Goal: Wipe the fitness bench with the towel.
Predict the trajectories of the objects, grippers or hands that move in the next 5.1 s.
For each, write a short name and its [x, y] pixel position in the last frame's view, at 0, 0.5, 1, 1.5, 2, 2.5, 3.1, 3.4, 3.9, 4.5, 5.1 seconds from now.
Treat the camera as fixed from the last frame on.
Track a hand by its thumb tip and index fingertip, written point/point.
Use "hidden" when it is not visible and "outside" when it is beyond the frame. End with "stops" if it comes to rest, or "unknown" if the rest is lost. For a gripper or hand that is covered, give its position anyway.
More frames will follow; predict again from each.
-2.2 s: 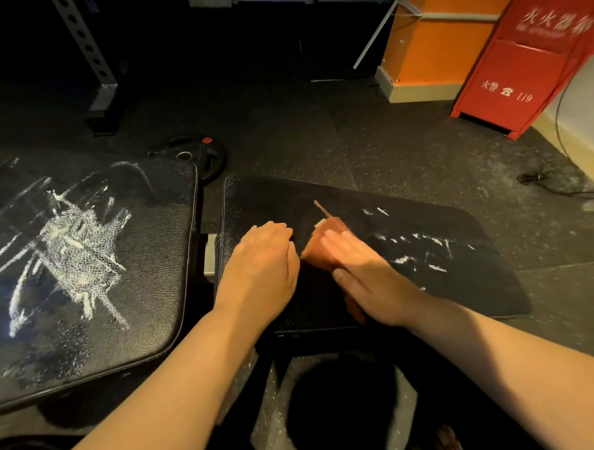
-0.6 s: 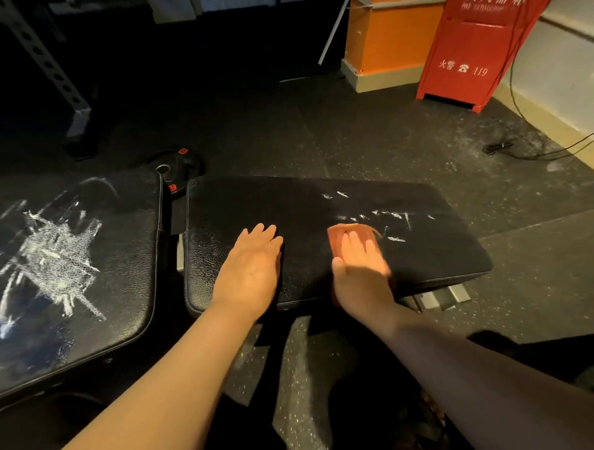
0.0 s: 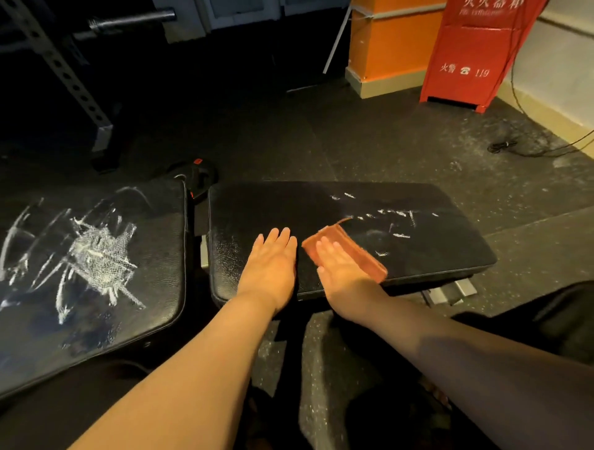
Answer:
orange towel: [342, 251] [334, 244] [335, 218] [348, 201] [362, 190] [329, 188] [331, 205] [355, 212] [350, 234] [340, 247] [358, 232]
left hand: [288, 252]/[291, 229] [298, 240]/[296, 223] [306, 225]/[300, 202] [309, 225]/[300, 200] [308, 222]/[298, 195] [303, 223]/[295, 195] [289, 226]/[287, 195] [285, 225]/[286, 204] [292, 244]/[297, 221] [295, 247]/[298, 227] [301, 246]/[303, 227]
right hand: [324, 264]/[321, 236] [318, 258]/[315, 234] [337, 237]/[331, 214] [349, 208]/[346, 204] [355, 195]/[349, 183] [314, 202]/[310, 184] [329, 222]/[319, 201] [351, 224]/[339, 223] [346, 252]/[343, 230] [340, 274]/[334, 247] [354, 244]/[357, 224]

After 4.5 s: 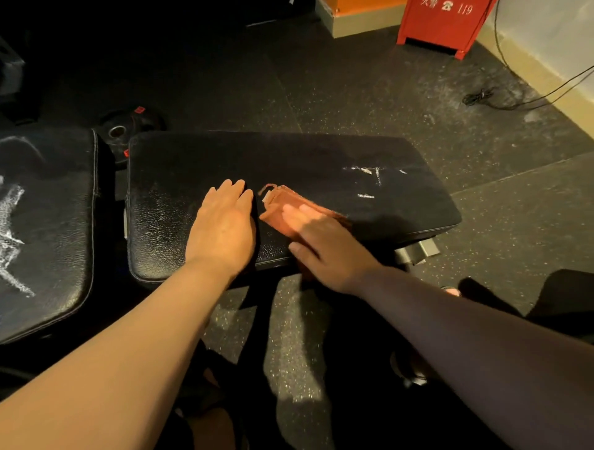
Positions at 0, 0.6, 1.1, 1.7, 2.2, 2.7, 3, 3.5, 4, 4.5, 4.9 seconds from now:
orange towel: [292, 212] [316, 193] [320, 196] [261, 201] [167, 202] [156, 207] [167, 208] [182, 171] [209, 162] [215, 162] [229, 200]
left hand: [240, 212]/[244, 188] [247, 211]/[250, 189] [205, 215]/[213, 191] [171, 230]/[184, 197] [131, 246]/[128, 201] [141, 206]/[152, 185] [187, 218]/[168, 189] [194, 176]/[184, 152] [219, 172]/[215, 155] [222, 180]/[237, 159] [184, 196]/[185, 164]
right hand: [292, 243]/[286, 211] [310, 207]/[315, 184] [312, 209]/[317, 196] [247, 225]/[261, 206] [158, 235]/[161, 200] [151, 250]/[143, 199] [212, 192]/[203, 168] [226, 191]/[216, 163] [238, 187]/[227, 160] [223, 180]/[212, 158] [244, 216]/[250, 215]

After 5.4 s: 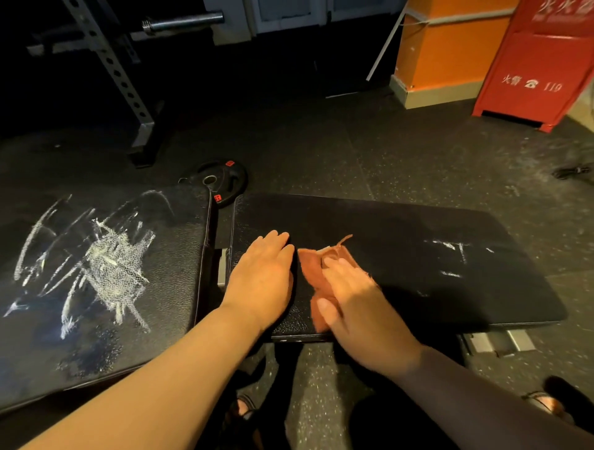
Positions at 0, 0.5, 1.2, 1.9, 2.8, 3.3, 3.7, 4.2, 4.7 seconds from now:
orange towel: [327, 276] [361, 277] [434, 279] [430, 278] [442, 246] [465, 233] [462, 233] [485, 254] [460, 239]
left hand: [286, 262]/[292, 238] [320, 271]/[322, 244] [354, 291]/[359, 264] [361, 291]/[359, 271] [373, 267]/[371, 256] [391, 251]/[388, 233] [392, 251]/[390, 232] [380, 256]/[377, 238] [381, 254]/[379, 234]
right hand: [326, 296]/[321, 260] [372, 302]/[360, 272] [425, 299]/[413, 270] [438, 293]/[428, 281] [450, 260]/[441, 247] [459, 246]/[456, 235] [462, 250]/[459, 240] [476, 264]/[476, 254] [445, 251]/[442, 235]

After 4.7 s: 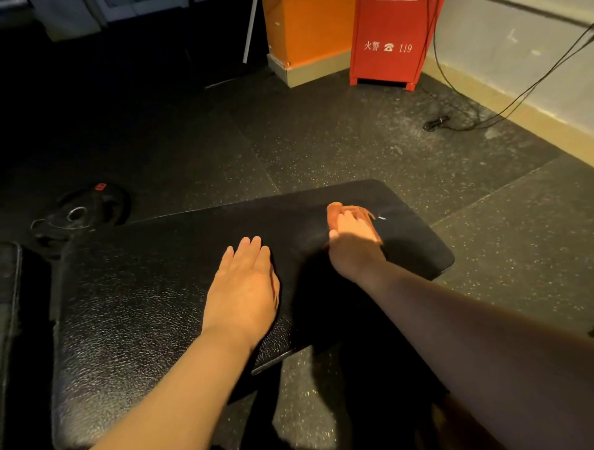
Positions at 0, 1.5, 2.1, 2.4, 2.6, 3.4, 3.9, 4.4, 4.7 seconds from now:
orange towel: [349, 218] [305, 197] [305, 225] [382, 213] [330, 227] [355, 216] [344, 216] [299, 234] [358, 229]
left hand: [267, 264]/[264, 239] [258, 241]/[247, 208] [289, 258]/[277, 242] [302, 257]/[291, 236] [301, 256]/[291, 234] [300, 258]/[290, 237] [299, 257]/[290, 238] [275, 282]/[275, 257] [232, 294]/[226, 268]
right hand: [338, 235]/[334, 217] [297, 218]/[296, 191] [308, 247]/[303, 232] [370, 226]/[363, 212] [336, 247]/[328, 234] [347, 233]/[346, 225] [336, 234]/[331, 219] [295, 260]/[293, 227] [345, 241]/[345, 232]

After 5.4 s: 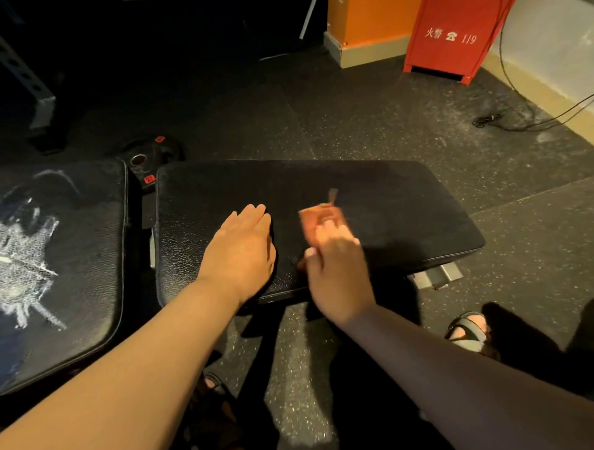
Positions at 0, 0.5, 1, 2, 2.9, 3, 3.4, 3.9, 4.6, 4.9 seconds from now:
orange towel: [321, 225] [324, 222] [322, 216] [238, 211] [213, 169] [252, 177] [214, 174] [242, 173] [334, 175] [308, 164]
left hand: [269, 238]/[267, 216] [249, 235]/[240, 206] [252, 234]/[240, 206] [218, 238]/[214, 206] [215, 173]/[210, 172] [257, 176]/[253, 170] [211, 167]/[210, 160] [246, 183]/[236, 176] [340, 180]/[342, 164] [312, 170]/[306, 159]
right hand: [314, 249]/[314, 240] [308, 239]/[317, 233] [317, 244]/[312, 227] [232, 240]/[226, 214] [301, 205]/[299, 180] [303, 204]/[300, 180] [303, 198]/[302, 176] [308, 202]/[306, 178] [343, 199]/[344, 180] [345, 199]/[348, 176]

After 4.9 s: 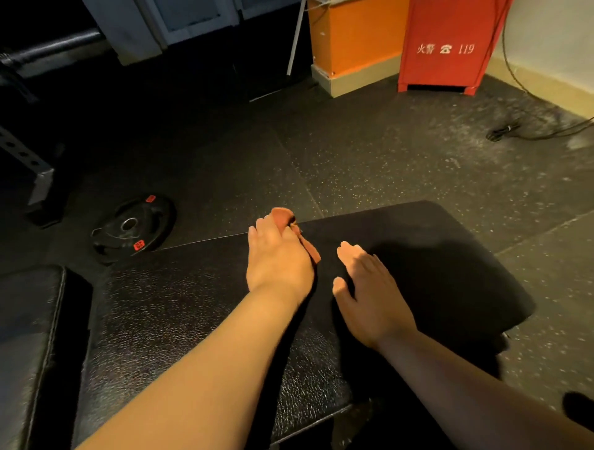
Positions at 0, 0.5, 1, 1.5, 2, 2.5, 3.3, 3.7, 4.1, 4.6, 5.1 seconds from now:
orange towel: [290, 232] [318, 230] [323, 228] [359, 234] [413, 244] [433, 237] [447, 218] [444, 205] [430, 199] [422, 215] [457, 240]
left hand: [295, 241]/[288, 225] [326, 239]/[319, 223] [331, 247]/[320, 226] [370, 246]/[366, 230] [414, 260]/[417, 235] [432, 253]/[448, 233] [452, 229]/[454, 216] [451, 218]/[455, 211] [434, 206]/[432, 196] [433, 228]/[433, 213] [460, 255]/[465, 240]
right hand: [339, 275]/[341, 242] [400, 253]/[406, 230] [401, 257]/[409, 234] [418, 261]/[417, 239] [444, 260]/[447, 238] [456, 258]/[459, 238] [471, 257]/[475, 237] [476, 260]/[484, 240] [477, 258]/[488, 241] [507, 286]/[511, 269] [521, 318]/[521, 292]

